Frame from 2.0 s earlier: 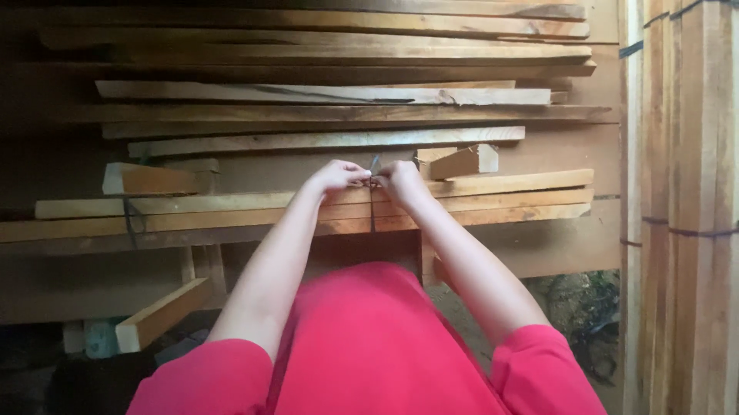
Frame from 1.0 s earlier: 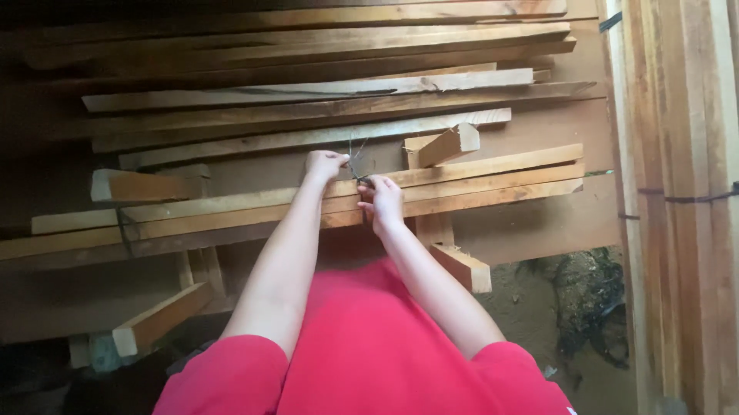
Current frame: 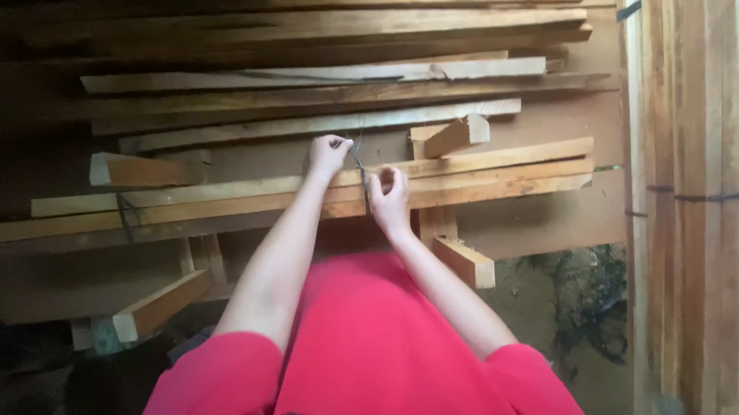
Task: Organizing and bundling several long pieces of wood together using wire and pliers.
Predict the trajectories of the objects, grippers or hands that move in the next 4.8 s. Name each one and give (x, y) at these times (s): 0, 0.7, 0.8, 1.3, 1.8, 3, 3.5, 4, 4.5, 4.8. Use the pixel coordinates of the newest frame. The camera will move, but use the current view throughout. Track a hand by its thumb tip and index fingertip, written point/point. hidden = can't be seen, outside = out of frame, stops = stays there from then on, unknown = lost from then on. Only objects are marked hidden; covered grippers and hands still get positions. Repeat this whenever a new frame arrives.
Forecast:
tied bundle of wooden slats: (298, 201) (315, 192) (316, 191) (319, 178) (322, 201) (321, 260) (326, 261) (327, 266) (326, 262) (321, 262)
dark tying cord: (361, 168) (373, 162) (376, 153) (398, 123) (420, 166) (407, 244) hidden hidden hidden hidden
left hand: (349, 143)/(347, 143) (322, 183)/(311, 172) (322, 183)/(312, 170) (332, 175)/(330, 165) (302, 227)/(287, 233) (285, 264)/(304, 259) (294, 267)/(307, 263) (303, 278)/(316, 273) (299, 272)/(314, 268) (298, 271)/(310, 269)
right hand: (373, 176)/(378, 169) (361, 166)/(382, 168) (355, 165)/(374, 157) (328, 177)/(350, 169) (338, 204)/(349, 168) (343, 279)/(345, 236) (323, 253)/(342, 239) (332, 262)/(348, 251) (333, 256)/(348, 249) (335, 246)/(348, 246)

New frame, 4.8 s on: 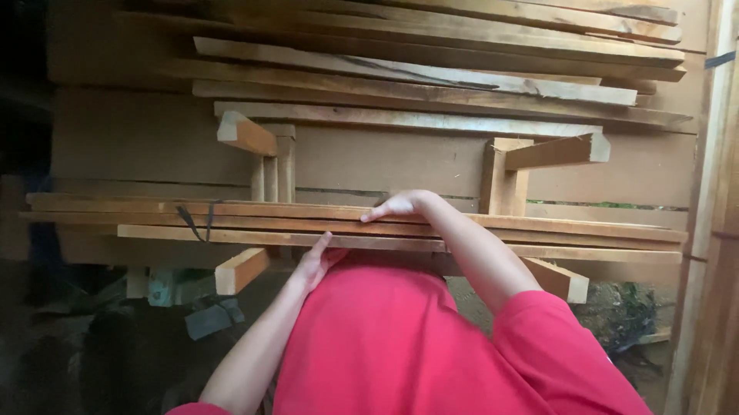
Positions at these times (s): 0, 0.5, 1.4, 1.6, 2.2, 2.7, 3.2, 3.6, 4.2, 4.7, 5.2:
tied bundle of wooden slats: (356, 226) (367, 221) (360, 195) (358, 192) (361, 189) (357, 192) (369, 202) (357, 204) (357, 201) (350, 200) (354, 207)
dark tying cord: hidden (452, 208) (445, 184) (443, 181) (444, 199) (446, 215) (451, 223) (445, 208) (437, 186) (436, 187) (437, 196)
left hand: (331, 234)/(340, 235) (329, 226)/(343, 244) (324, 189)/(329, 197) (332, 189)/(334, 197) (345, 192)/(336, 210) (349, 197)/(344, 212) (355, 206)/(353, 219) (341, 207)/(341, 217) (341, 206)/(342, 207) (339, 195)/(341, 207) (351, 205)/(345, 224)
right hand: (369, 213)/(379, 217) (372, 234)/(384, 201) (389, 229)/(392, 170) (386, 224)/(390, 165) (382, 198)/(407, 176) (385, 205)/(411, 185) (390, 206)/(409, 193) (382, 203)/(396, 177) (382, 237)/(382, 175) (384, 232)/(380, 174) (377, 209)/(394, 189)

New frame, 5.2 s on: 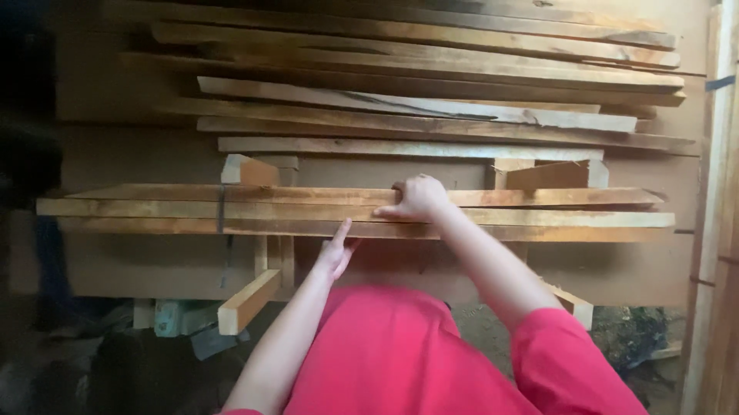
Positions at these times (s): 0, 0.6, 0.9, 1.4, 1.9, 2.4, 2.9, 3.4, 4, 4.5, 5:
tied bundle of wooden slats: (358, 212) (356, 225) (343, 233) (346, 232) (348, 236) (341, 214) (363, 179) (651, 159) outside outside outside
dark tying cord: (440, 199) (441, 209) (433, 222) (434, 241) (438, 240) (425, 179) (532, 153) outside outside outside outside
left hand: (354, 210)/(349, 229) (341, 250)/(336, 256) (324, 252)/(335, 247) (329, 240)/(341, 237) (329, 254)/(341, 247) (303, 214)/(326, 225) (348, 200)/(354, 185) (616, 172)/(617, 164) outside outside outside
right hand: (380, 214)/(397, 193) (376, 241)/(394, 205) (383, 256)/(384, 211) (366, 241)/(385, 226) (367, 240)/(376, 220) (375, 233)/(375, 177) (439, 227)/(450, 136) (688, 236)/outside outside outside outside

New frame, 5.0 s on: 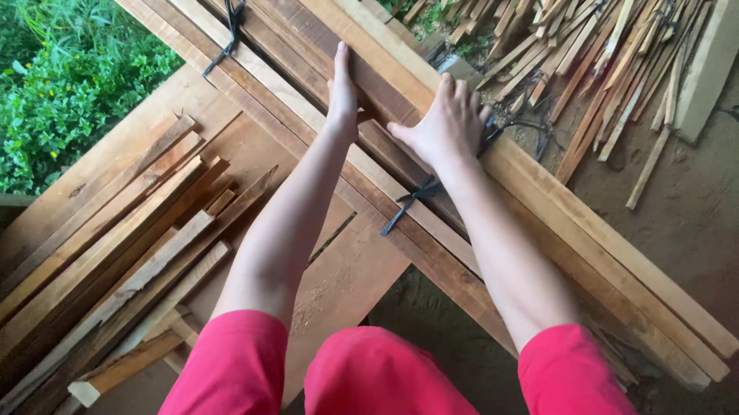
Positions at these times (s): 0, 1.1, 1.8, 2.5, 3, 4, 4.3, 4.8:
tied bundle of wooden slats: (393, 92) (395, 104) (403, 108) (405, 114) (415, 122) (442, 114) stops
left hand: (342, 50)/(348, 65) (366, 83)/(319, 58) (364, 76)/(326, 51) (339, 98)/(306, 70) (306, 127)/(293, 138) (407, 142)/(387, 95) (308, 171)/(278, 134) (99, 377)/(43, 374)
right hand: (386, 131)/(448, 76) (401, 148)/(444, 76) (395, 135)/(442, 73) (395, 142)/(444, 80) (393, 137)/(447, 76) (428, 150)/(455, 120) (388, 183)/(404, 151) (198, 356)/(192, 327)

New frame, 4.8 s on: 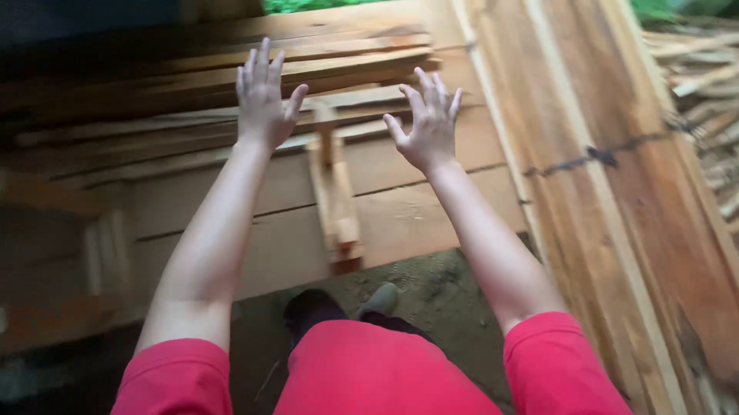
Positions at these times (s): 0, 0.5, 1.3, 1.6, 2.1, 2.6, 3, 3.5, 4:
thin tapered brown wooden slat: (260, 135) (260, 135) (260, 135) (190, 257) (133, 265) (114, 308) (190, 298) (224, 301) (213, 303)
left hand: (306, 88)/(282, 55) (154, 228)/(130, 210) (205, 278)/(195, 259) (203, 279)/(188, 264) (154, 290)/(137, 271) (138, 323)/(140, 306) (212, 313)/(215, 295) (237, 322)/(239, 305) (235, 315)/(233, 306)
right hand: (386, 117)/(403, 89) (226, 203)/(229, 180) (264, 245)/(259, 223) (276, 246)/(261, 223) (229, 242)/(216, 226) (216, 276)/(226, 254) (265, 281)/(263, 265) (286, 295)/(287, 281) (273, 296)/(286, 286)

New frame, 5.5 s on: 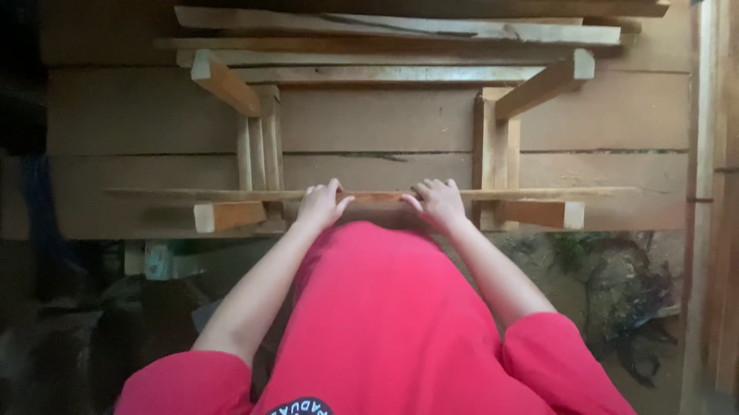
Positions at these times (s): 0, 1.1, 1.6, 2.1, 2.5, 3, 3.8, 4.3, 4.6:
thin tapered brown wooden slat: (375, 196) (381, 203) (382, 219) stops
long square-ended wooden slat: (381, 8) (381, 8) (381, 8) (381, 8) (390, 16) outside (400, 175) (380, 194) (375, 199)
left hand: (349, 203)/(337, 195) (354, 202)/(345, 202) (371, 207)/(344, 209) (349, 27)/(338, 8) (321, 35)/(318, 10) (384, 26)/outside (355, 191)/(358, 169) (353, 204)/(357, 184) (366, 254)/(349, 188)
right hand: (406, 200)/(413, 191) (399, 195)/(424, 201) (393, 208)/(414, 213) (430, 22)/outside (442, 33)/(436, 11) (449, 24)/outside (434, 186)/(439, 165) (413, 204)/(411, 178) (376, 221)/(385, 187)

